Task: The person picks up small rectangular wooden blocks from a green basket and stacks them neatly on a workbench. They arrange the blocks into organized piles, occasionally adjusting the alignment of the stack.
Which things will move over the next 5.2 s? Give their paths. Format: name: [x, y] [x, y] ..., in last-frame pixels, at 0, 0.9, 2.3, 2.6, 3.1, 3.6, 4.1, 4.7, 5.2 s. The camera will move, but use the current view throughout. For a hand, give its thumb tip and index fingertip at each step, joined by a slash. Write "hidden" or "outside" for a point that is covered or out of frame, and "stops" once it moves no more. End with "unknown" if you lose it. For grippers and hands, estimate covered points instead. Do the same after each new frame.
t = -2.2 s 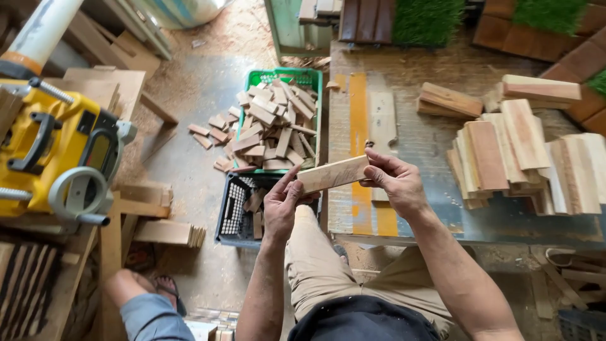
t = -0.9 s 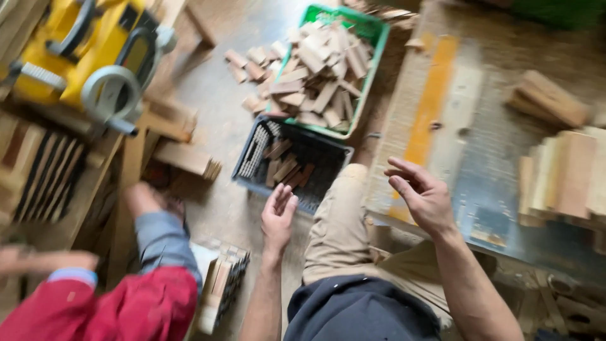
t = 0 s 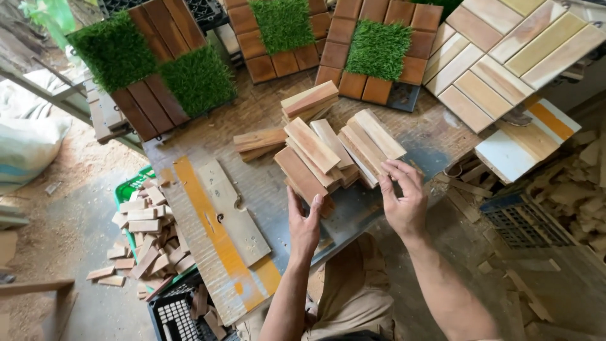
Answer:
slat stack with reddish-brown top: [301, 176] [314, 154] [288, 198] [300, 208] [302, 209] [299, 208] [298, 208] [269, 178] [272, 181]
slat stack with pink-streaked pale top: [312, 145] [324, 126] stops
uneven pile of pale slats: [372, 144] [371, 111] stops
left hand: [322, 194]/[288, 186] [349, 157]/[302, 158] [293, 218]/[255, 192] [302, 238]/[263, 203] [316, 234]/[264, 204] [304, 236]/[264, 207] [301, 234]/[260, 209] [262, 180]/[240, 183] [272, 138]/[264, 137]
right hand: [383, 174]/[383, 164] [377, 143]/[402, 105] [306, 210]/[317, 164] [331, 217]/[324, 174] [338, 220]/[314, 178] [332, 222]/[315, 176] [329, 224]/[317, 177] [275, 166]/[292, 163] [273, 190]/[297, 196]

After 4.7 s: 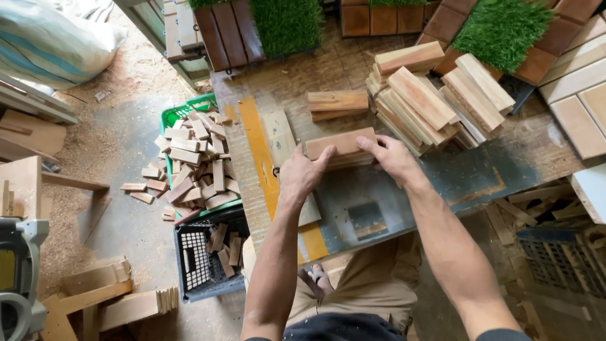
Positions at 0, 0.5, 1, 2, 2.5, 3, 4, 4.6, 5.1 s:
slat stack with reddish-brown top: [341, 149] [344, 153] [338, 148] [328, 100] stops
small stack of orange-brown slats: [338, 104] [342, 109] [340, 129] hidden hidden hidden hidden hidden hidden
slat stack with pink-streaked pale top: [420, 100] [420, 100] [420, 100] [420, 100] [422, 111] [392, 184] [361, 185] [343, 128] [344, 112]
left hand: [334, 149]/[303, 145] [347, 105]/[336, 102] [338, 133]/[337, 130] [361, 104]/[355, 84] [411, 94]/[389, 81] [372, 203]/[359, 159] [340, 209]/[318, 169] [318, 181]/[299, 164] [347, 203]/[337, 179]
right hand: [353, 137]/[364, 139] [346, 163]/[360, 174] [337, 143]/[356, 157] [374, 133]/[390, 135] [453, 120]/[443, 127] [409, 211]/[419, 162] [383, 207]/[393, 153] [356, 117]/[370, 114] [359, 128]/[358, 119]

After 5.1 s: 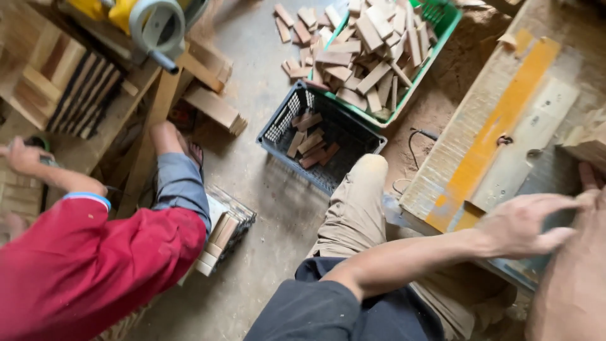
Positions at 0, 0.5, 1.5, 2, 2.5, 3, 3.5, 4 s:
slat stack with pink-streaked pale top: [587, 144] outside outside outside outside stops
left hand: [569, 235]/[575, 204] outside/[587, 129] outside/[581, 124] outside outside outside outside outside

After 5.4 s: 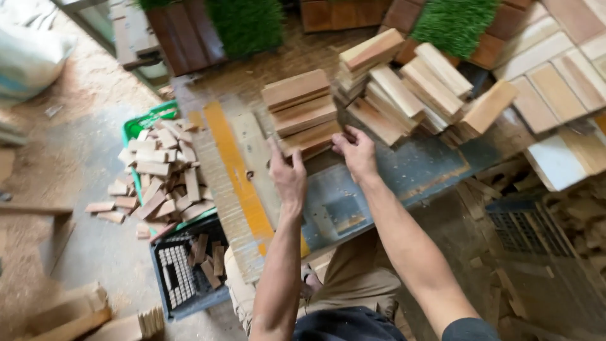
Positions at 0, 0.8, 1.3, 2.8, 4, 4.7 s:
slat stack with golden-tan top: [488, 109] [485, 105] [461, 139] [372, 180] [354, 179] [310, 118]
left hand: [298, 152]/[273, 138] [459, 133]/[436, 142] [449, 146]/[408, 148] [366, 217]/[336, 166] [346, 214]/[308, 168] [296, 127]/[275, 139]
right hand: [333, 138]/[346, 129] [518, 80]/[516, 81] [473, 125]/[470, 131] [383, 215]/[392, 160] [373, 206]/[374, 147] [322, 104]/[330, 116]

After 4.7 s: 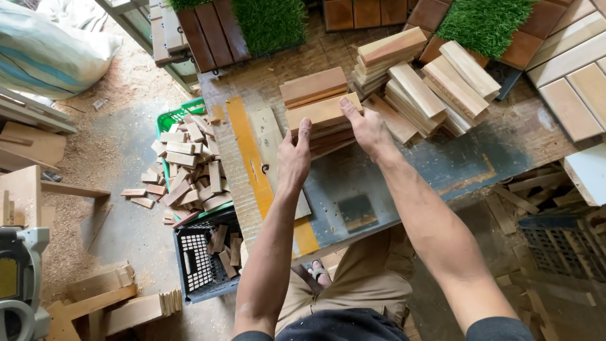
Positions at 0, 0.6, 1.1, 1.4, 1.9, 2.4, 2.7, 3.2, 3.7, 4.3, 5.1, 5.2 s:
slat stack with golden-tan top: [324, 113] [337, 149] [339, 162] [336, 149] stops
slat stack with cream top: [417, 96] [417, 96] [417, 96] [417, 96] [417, 96] [411, 96] [438, 120] [409, 183] [355, 185] [355, 189] [339, 174] [338, 170]
left hand: [309, 121]/[291, 132] [333, 172]/[298, 158] [315, 196]/[289, 162] [315, 180]/[284, 145] [413, 98]/[389, 78] [420, 83]/[381, 83] [438, 116]/[403, 110] [404, 196]/[375, 177] [352, 213]/[311, 176] [351, 210]/[316, 180] [335, 173]/[297, 170] [334, 169]/[300, 168]
right hand: [338, 100]/[347, 112] [354, 142]/[364, 134] [353, 183]/[375, 139] [349, 164]/[378, 127] [439, 137]/[446, 137] [438, 106]/[441, 126] [457, 125]/[467, 140] [425, 200]/[450, 163] [387, 210]/[382, 164] [388, 206]/[383, 154] [360, 160]/[372, 151] [360, 156]/[372, 149]

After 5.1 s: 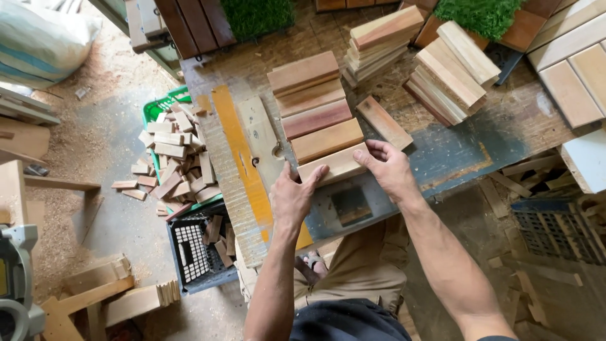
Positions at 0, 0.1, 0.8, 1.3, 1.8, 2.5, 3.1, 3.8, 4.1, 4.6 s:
tall slat stack with red-striped top: [383, 40] [383, 40] [383, 40] [383, 40] [387, 35] [372, 25] [414, 140] [353, 206] [358, 198] [352, 205]
left hand: [329, 166]/[289, 162] [328, 162]/[292, 161] [317, 164]/[289, 162] [388, 35]/[365, 18] [387, 31]/[358, 40] [381, 20]/[357, 39] [393, 147]/[379, 78] [356, 234]/[318, 199] [360, 233]/[318, 194] [354, 235]/[305, 201]
right hand: [355, 151]/[368, 140] [355, 147]/[367, 138] [358, 159]/[384, 150] [405, 95]/[403, 92] [400, 20]/[391, 52] [379, 31]/[379, 37] [430, 184]/[428, 115] [387, 223]/[346, 191] [390, 222]/[383, 164] [385, 223]/[381, 170]

